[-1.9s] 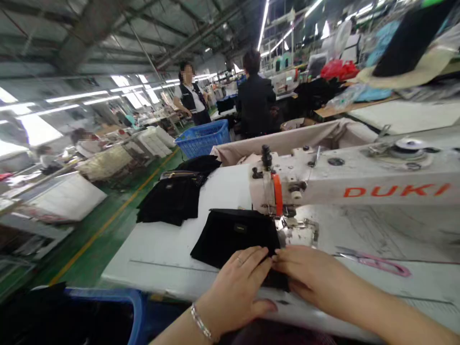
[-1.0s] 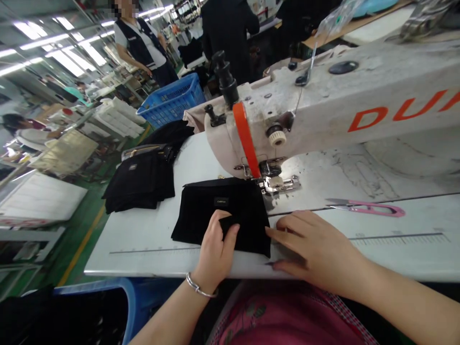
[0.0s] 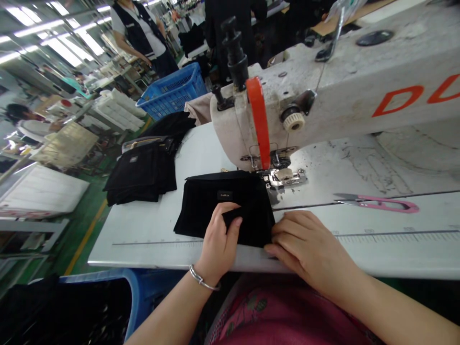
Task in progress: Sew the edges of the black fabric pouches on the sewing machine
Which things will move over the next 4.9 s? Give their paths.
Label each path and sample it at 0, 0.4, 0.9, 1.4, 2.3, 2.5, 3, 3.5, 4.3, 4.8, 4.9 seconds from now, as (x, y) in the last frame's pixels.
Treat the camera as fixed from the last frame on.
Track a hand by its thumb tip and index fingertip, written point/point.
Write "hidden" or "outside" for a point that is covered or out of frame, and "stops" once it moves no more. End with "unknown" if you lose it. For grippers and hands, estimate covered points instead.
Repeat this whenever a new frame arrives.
black zippered fabric pouch with label: (224, 209) (225, 208) (226, 206) (226, 207) (225, 206) (225, 207) (225, 206) (223, 198) (224, 194) stops
left hand: (237, 219)/(239, 210) (244, 231)/(256, 230) (245, 231)/(259, 229) (248, 226)/(254, 225) (247, 232)/(260, 232) (255, 237)/(265, 234) (268, 223)/(273, 210) (260, 199)/(266, 188) (255, 227)/(271, 219) (256, 229)/(271, 221) (249, 219)/(264, 212)
right hand: (269, 246)/(273, 248) (286, 252)/(278, 245) (288, 255)/(266, 246) (282, 256)/(285, 247) (286, 258)/(271, 249) (285, 258)/(271, 251) (288, 247)/(269, 237) (286, 235)/(268, 226) (287, 242)/(273, 238) stops

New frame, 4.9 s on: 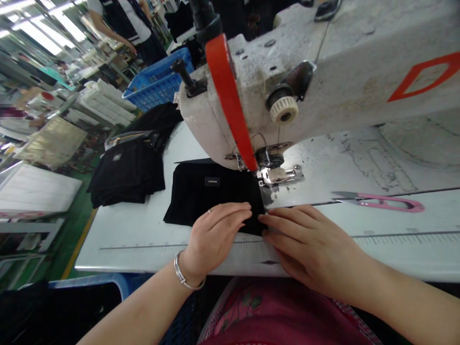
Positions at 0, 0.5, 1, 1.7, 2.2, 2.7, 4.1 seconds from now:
black zippered fabric pouch with label: (213, 195) (214, 196) (215, 197) (214, 198) (214, 198) (213, 197) (206, 160)
left hand: (240, 222)/(255, 216) (255, 238)/(271, 229) (258, 236)/(268, 232) (260, 240)/(268, 237) (260, 238)/(269, 237) (258, 240)/(266, 240) (249, 177)/(253, 179)
right hand: (279, 250)/(264, 241) (282, 255)/(269, 246) (282, 252)/(272, 247) (283, 248)/(273, 246) (284, 254)/(273, 249) (283, 253)/(265, 239) (267, 208)/(258, 194)

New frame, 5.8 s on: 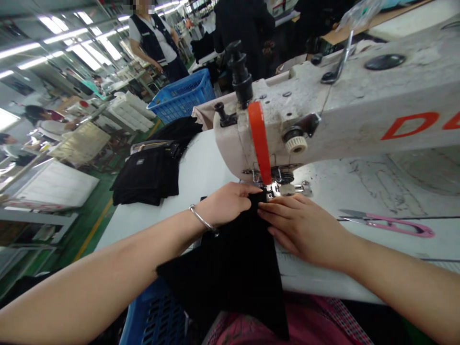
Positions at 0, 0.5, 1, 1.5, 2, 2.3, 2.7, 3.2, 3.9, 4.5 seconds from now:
black zippered fabric pouch with label: (231, 264) (241, 270) (238, 249) (235, 249) (239, 253) (239, 248) (239, 253) (238, 249) (237, 251) (235, 235)
left hand: (247, 206)/(268, 199) (264, 214)/(269, 211) (210, 207)/(205, 191) outside/(287, 315) (215, 315)/(213, 300) (193, 281)/(186, 262) outside/(282, 337) (264, 335)/(280, 328) (270, 331)/(281, 324) (271, 307)/(277, 306)
right hand: (272, 230)/(258, 215) (272, 238)/(264, 218) (276, 248)/(264, 235) (306, 341)/(290, 325) (273, 325)/(274, 325) (278, 330)/(283, 335) (281, 339)/(285, 344) outside/(279, 340) (297, 343)/outside (299, 323)/(279, 307)

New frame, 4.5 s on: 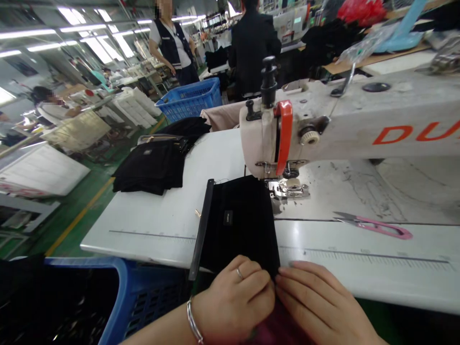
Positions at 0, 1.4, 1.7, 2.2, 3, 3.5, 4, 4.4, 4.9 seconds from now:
black zippered fabric pouch with label: (237, 226) (237, 168) (237, 160) (237, 159) (222, 173) (222, 218) (221, 198) (222, 208) (229, 231)
left hand: (268, 295)/(273, 295) (261, 201)/(267, 203) (260, 187)/(265, 192) (260, 185)/(264, 190) (252, 201)/(268, 193) (251, 205)/(267, 197) (243, 195)/(263, 197) (246, 203)/(268, 197) (256, 210)/(271, 197)
right hand: (295, 305)/(276, 293) (277, 217)/(270, 205) (279, 213)/(271, 205) (279, 210)/(271, 206) (287, 201)/(288, 196) (290, 198)/(289, 195) (288, 201)/(287, 194) (287, 199)/(287, 195) (285, 195)/(284, 195)

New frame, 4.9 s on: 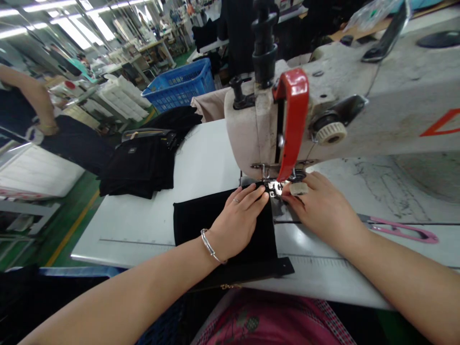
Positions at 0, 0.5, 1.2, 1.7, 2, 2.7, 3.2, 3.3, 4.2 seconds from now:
black zippered fabric pouch with label: (226, 238) (226, 235) (224, 232) (226, 199) (225, 185) (229, 168) (228, 178) (228, 177) (228, 171)
left hand: (256, 212)/(272, 197) (272, 304)/(276, 262) (277, 286)/(281, 257) (270, 243)/(274, 226) (265, 221)/(270, 209) (258, 202)/(261, 198) (264, 206)/(268, 203) (263, 206)/(269, 205) (262, 192)/(265, 193)
right hand: (287, 194)/(287, 193) (308, 288)/(290, 271) (296, 281)/(275, 255) (285, 242)/(267, 225) (281, 222)/(268, 208) (290, 195)/(298, 196) (278, 209)/(274, 207) (279, 209)/(274, 208) (281, 201)/(274, 196)

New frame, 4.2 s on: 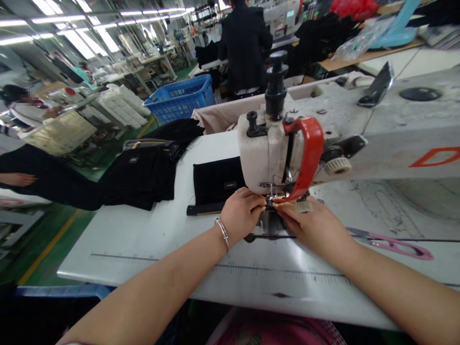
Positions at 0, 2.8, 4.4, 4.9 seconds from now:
black zippered fabric pouch with label: (230, 184) (103, 313) hidden hidden
black zippered fabric pouch with label: (144, 156) (144, 156) (134, 157) (206, 234)
left hand: (263, 205)/(266, 206) (114, 317)/(111, 318) (97, 152)/(116, 145) (218, 236)/(210, 213)

